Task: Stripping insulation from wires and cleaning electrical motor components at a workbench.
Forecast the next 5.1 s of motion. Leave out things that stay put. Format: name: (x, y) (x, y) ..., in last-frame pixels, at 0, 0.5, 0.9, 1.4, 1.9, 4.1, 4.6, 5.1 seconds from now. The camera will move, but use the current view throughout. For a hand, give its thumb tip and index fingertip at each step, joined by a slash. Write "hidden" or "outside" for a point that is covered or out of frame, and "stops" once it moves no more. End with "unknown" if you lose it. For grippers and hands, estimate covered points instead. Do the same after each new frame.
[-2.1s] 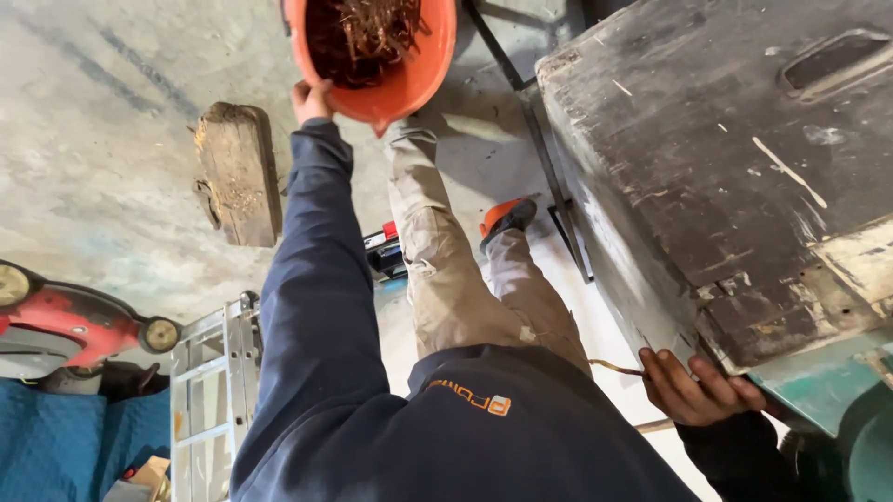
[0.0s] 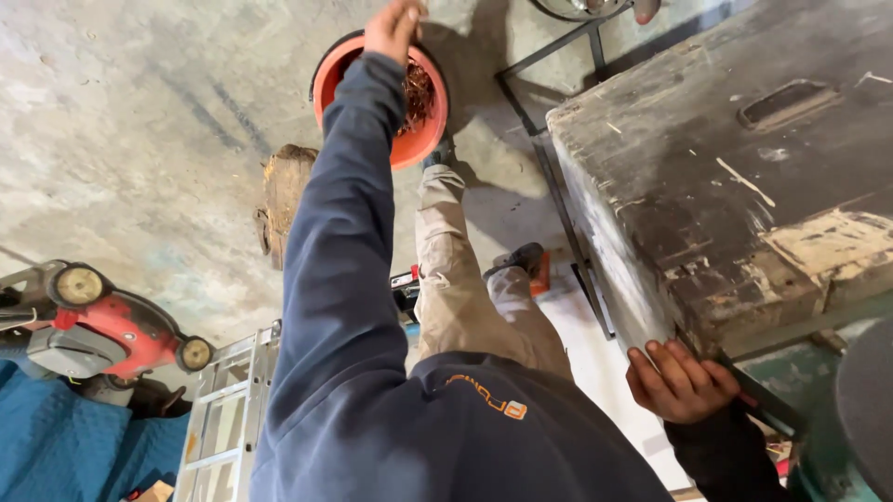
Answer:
wire with long yellow sleeve: hidden hidden hidden hidden hidden (669, 338) (632, 374) (646, 379)
right hand: (638, 361)/(636, 349) (629, 345)/(629, 324) (620, 344)/(618, 317) (583, 323)/(587, 310) (557, 375)/(562, 368) (710, 371)/(710, 375) (651, 372)/(666, 380) (641, 395)/(648, 404)

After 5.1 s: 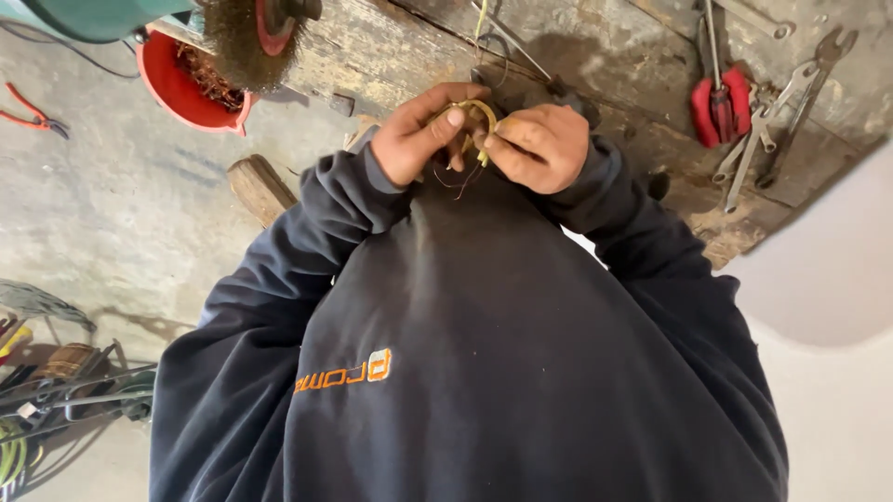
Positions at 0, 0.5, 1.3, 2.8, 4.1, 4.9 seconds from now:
black and red cutting pliers: (540, 144) (540, 144) (540, 144) (540, 144) (540, 144) (531, 118)
wire with long yellow sleeve: (479, 119) (457, 130) (387, 153) hidden hidden hidden
wire with short yellow sleeve: (481, 20) (481, 20) (481, 20) (481, 20) (481, 20) outside
left hand: (460, 118)/(482, 91) (467, 189)/(479, 83) (411, 191)/(398, 119) unknown
right hand: (492, 143)/(490, 142) (484, 173)/(470, 168) (471, 9)/outside (637, 199)/(650, 202) (495, 120)/(505, 120) (505, 129)/(548, 104)

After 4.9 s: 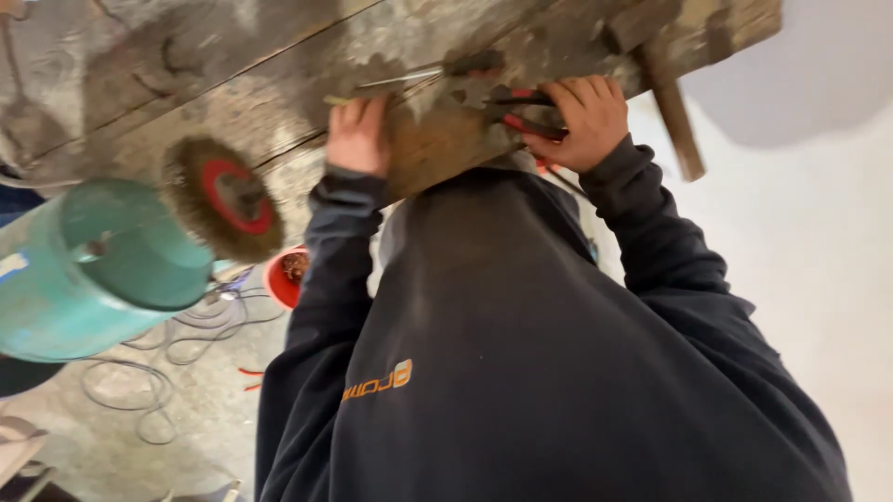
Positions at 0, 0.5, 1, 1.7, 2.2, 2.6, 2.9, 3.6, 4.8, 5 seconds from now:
black and red cutting pliers: (525, 114) (552, 114) (552, 105) (552, 94) (552, 94) (526, 91) (531, 121) (505, 170) (527, 155) (573, 102)
wire with short yellow sleeve: (339, 100) (467, 170) (510, 204) (461, 154) (429, 182) (449, 179) (455, 196) (459, 210) hidden hidden
left hand: (378, 127)/(382, 92) (428, 150)/(420, 118) (505, 179)/(498, 169) (474, 164)/(476, 122) (447, 190)/(464, 174) (460, 184)/(464, 163) (463, 198)/(470, 185) (467, 210)/(482, 199) (369, 291)/(369, 288) (380, 298)/(373, 304)
right hand: (529, 135)/(546, 84) (537, 137)/(557, 89) (521, 136)/(512, 130) (528, 131)/(533, 131) (513, 136)/(514, 110) (538, 108)/(544, 68) (544, 153)/(530, 132) (520, 151)/(497, 137) (541, 159)/(520, 144) (582, 113)/(565, 91)

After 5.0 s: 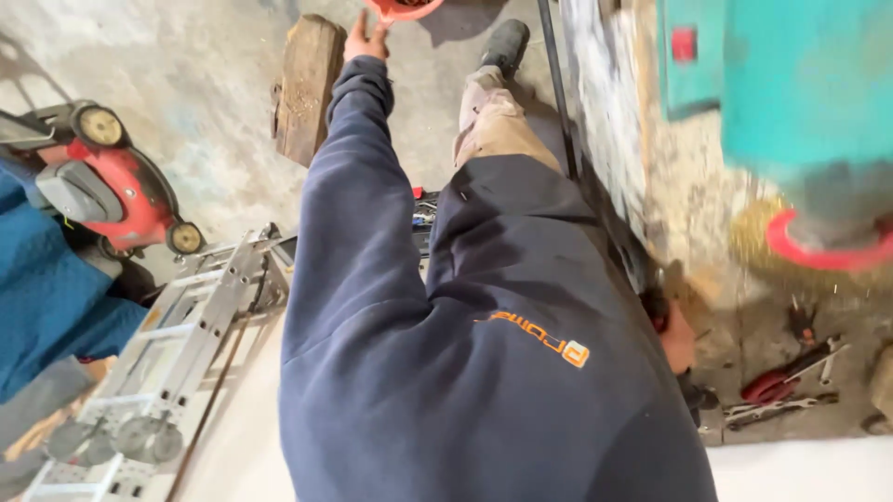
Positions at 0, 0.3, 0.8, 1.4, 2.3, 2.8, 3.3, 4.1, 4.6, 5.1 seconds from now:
black and red cutting pliers: (656, 310) (627, 305) (577, 298) (513, 289) (664, 346) (733, 349) (709, 347) (654, 342) (579, 307) (638, 354)
black and orange screwdriver: (805, 328) hidden hidden hidden (790, 348) (727, 402) (737, 417) hidden hidden hidden
red-handled pliers: (774, 381) (774, 381) (774, 381) (774, 381) (774, 381) (774, 381) (731, 379) (645, 377) (536, 371) (622, 420)
left hand: (382, 21)/(367, 2) outside outside (453, 147)/(470, 141) (712, 241)/(761, 245) (654, 286)/(671, 300) (661, 297)/(685, 306) (642, 282)/(664, 246) (580, 281)/(598, 282) (602, 318)/(616, 324)
right hand: (643, 314)/(660, 297) (636, 315)/(648, 296) (620, 322)/(633, 303) (501, 297)/(519, 276) (633, 326)/(661, 332) (709, 341)/(721, 349) unknown

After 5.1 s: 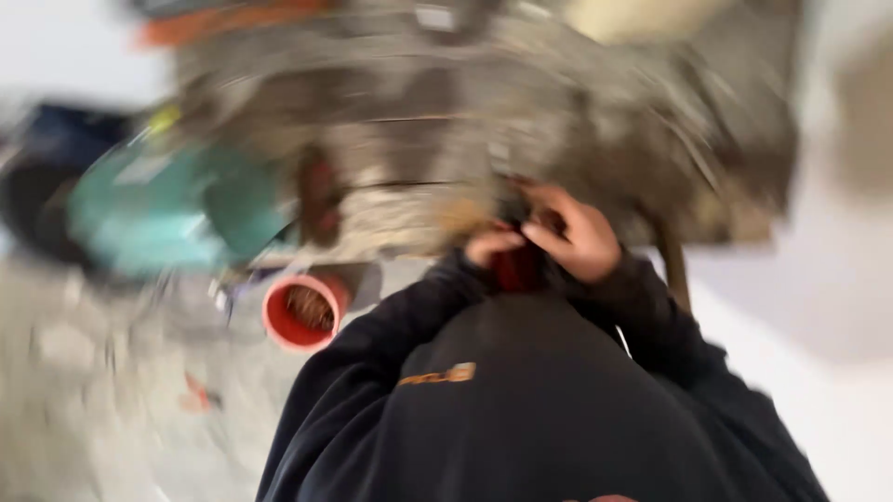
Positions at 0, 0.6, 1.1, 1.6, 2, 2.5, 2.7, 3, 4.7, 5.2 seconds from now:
black and red cutting pliers: (516, 216) (642, 192) (697, 206) (698, 213) (690, 211) (683, 208) (679, 211) (682, 195) (869, 155) hidden
black and orange screwdriver: hidden (682, 198) (753, 203) (749, 212) (737, 215) (726, 213) (721, 220) (724, 207) hidden hidden
red-handled pliers: (516, 262) (606, 231) (659, 251) (664, 253) (658, 250) (653, 245) (653, 248) (657, 238) (835, 171) hidden
bunch of steel wrenches: (682, 148) (682, 148) (728, 134) (744, 144) (836, 137) (839, 131) (857, 132) outside stops
left hand: (516, 239)/(537, 222) (632, 202)/(645, 184) (698, 224)/(669, 180) (696, 225)/(671, 182) (687, 223)/(669, 180) (680, 222)/(661, 181) (677, 222)/(658, 184) (681, 210)/(661, 169) (721, 242)/(727, 225) (699, 243)/(706, 229)
right hand: (531, 229)/(537, 191) (792, 181)/(823, 159) (785, 154)/(826, 131) (801, 162)/(822, 152) (860, 153)/(879, 160) (833, 157)/(862, 151) (843, 155)/(885, 128) (845, 179)/(857, 151) (864, 152)/outside unknown

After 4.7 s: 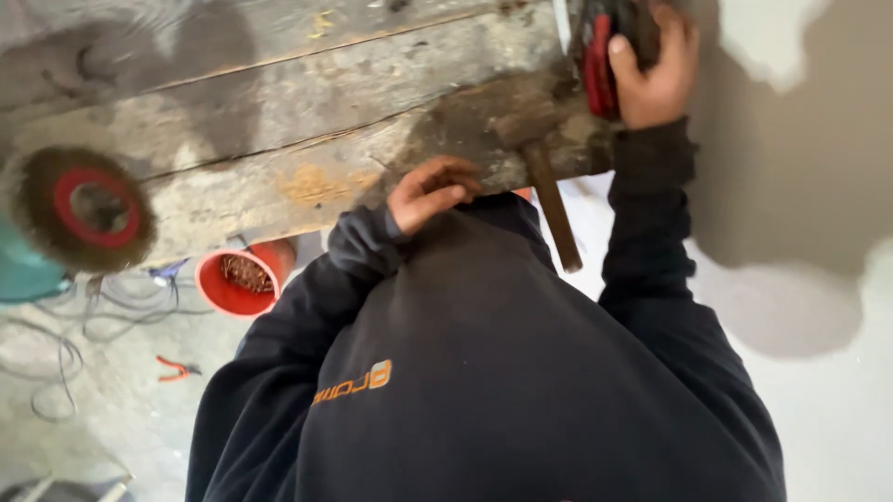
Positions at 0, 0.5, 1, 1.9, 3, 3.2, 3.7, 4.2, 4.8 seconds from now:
red-handled pliers: (600, 67) hidden hidden (615, 96) stops
small dark metal parts: (399, 4) (399, 4) (399, 4) (456, 89) (393, 231) (380, 234) (357, 233) (357, 238) (372, 248)
left hand: (456, 190)/(471, 165) (444, 191)/(457, 169) (431, 163)/(443, 145) (451, 104)/(457, 75) (396, 234)/(390, 218) (389, 240)/(383, 227) (376, 231)/(362, 219) (369, 246)/(352, 233) (386, 237)/(404, 238)

